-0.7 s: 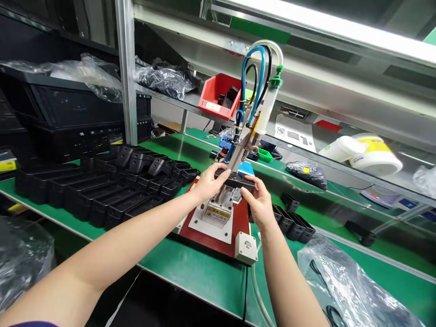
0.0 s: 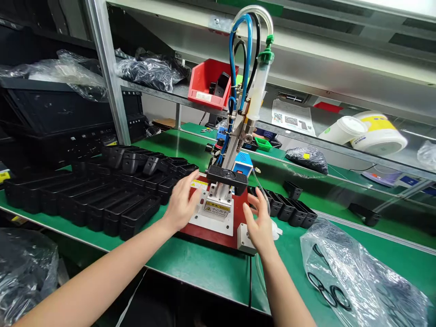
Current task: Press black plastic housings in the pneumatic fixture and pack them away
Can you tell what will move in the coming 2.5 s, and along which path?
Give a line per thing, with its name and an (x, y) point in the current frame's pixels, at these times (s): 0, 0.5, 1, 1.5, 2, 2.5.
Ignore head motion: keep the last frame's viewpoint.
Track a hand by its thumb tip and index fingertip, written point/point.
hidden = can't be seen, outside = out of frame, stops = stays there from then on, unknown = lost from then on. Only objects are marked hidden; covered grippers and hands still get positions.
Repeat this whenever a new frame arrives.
small black ring: hidden hidden (315, 275) (316, 279) (237, 177) hidden
left hand: (197, 191)/(197, 175) (173, 225)/(177, 214) (173, 228)/(180, 214) (174, 229)/(180, 215) (171, 226)/(177, 217) (170, 225)/(176, 216)
right hand: (246, 207)/(254, 191) (247, 251)/(247, 236) (311, 255)/(307, 259) (321, 278)/(321, 280) (244, 180)/(239, 180) (221, 183)/(221, 167)

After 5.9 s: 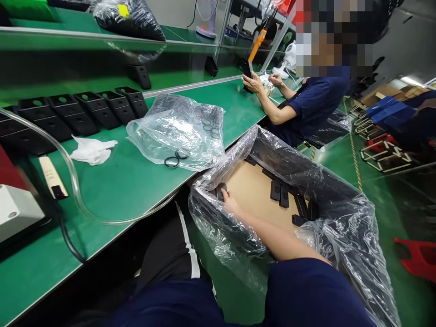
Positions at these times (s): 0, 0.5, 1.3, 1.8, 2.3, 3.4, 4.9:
black plastic housing shell: (222, 192) (236, 187) hidden hidden hidden hidden hidden
right hand: (219, 199)/(222, 193) (235, 184)/(236, 186) unknown

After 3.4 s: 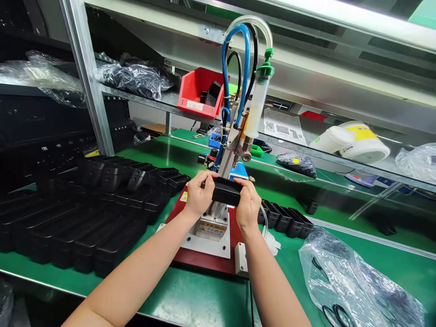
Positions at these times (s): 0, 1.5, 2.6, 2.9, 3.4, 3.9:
black plastic housing shell: (225, 191) (225, 190) (223, 191) (227, 188) (221, 228) (191, 228)
left hand: (211, 176)/(219, 178) (211, 178)/(216, 179) (211, 177)/(218, 176) (209, 173)/(215, 175) (198, 219)/(203, 207) (173, 229)/(176, 216)
right hand: (246, 187)/(234, 182) (241, 189)/(229, 183) (243, 185)/(234, 180) (254, 183)/(239, 183) (259, 224)/(241, 215) (238, 242)/(225, 236)

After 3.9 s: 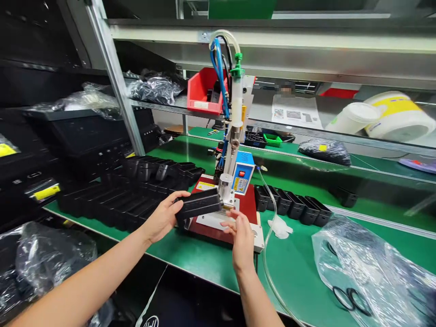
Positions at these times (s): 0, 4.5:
black plastic housing shell: (199, 203) (150, 220)
left hand: (184, 202)/(188, 196) outside

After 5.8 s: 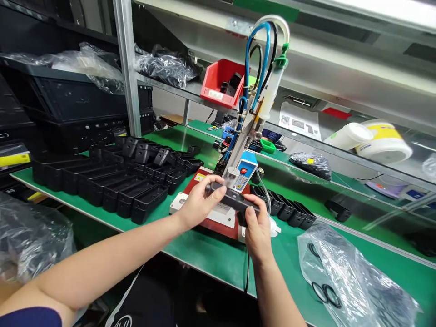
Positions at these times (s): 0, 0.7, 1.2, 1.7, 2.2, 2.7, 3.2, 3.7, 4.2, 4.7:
black plastic cover plate: (232, 197) (235, 169) (235, 171) (232, 172) (232, 172) (232, 172) (226, 169) (228, 170) (234, 172) (234, 172)
small black ring: hidden hidden hidden (319, 291) (322, 292) (247, 175) hidden hidden hidden hidden
left hand: (226, 187)/(224, 183) (225, 159)/(228, 159) (221, 168)/(221, 160) (178, 203)/(179, 193) (179, 202)/(181, 195) (179, 202)/(181, 195) (180, 202)/(182, 196) (180, 202)/(182, 196) (180, 205)/(183, 199) (184, 206)/(187, 203)
right hand: (250, 200)/(247, 191) (244, 174)/(241, 170) (247, 182)/(248, 171) (322, 271)/(321, 271) (314, 289)/(313, 293) (253, 183)/(247, 177) (232, 173)/(231, 159) (225, 178)/(227, 165) (249, 237)/(248, 228) (246, 234)/(248, 230)

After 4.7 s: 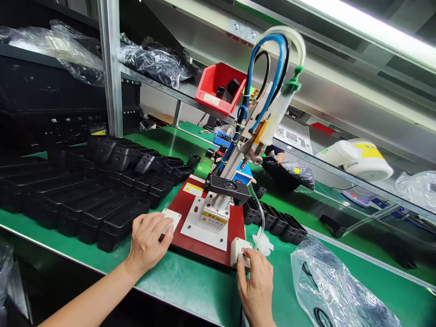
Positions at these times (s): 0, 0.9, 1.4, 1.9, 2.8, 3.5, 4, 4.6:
left hand: (169, 229)/(172, 224) (161, 216)/(165, 211) stops
right hand: (240, 261)/(242, 255) (261, 263)/(259, 267) (261, 263)/(259, 267) unknown

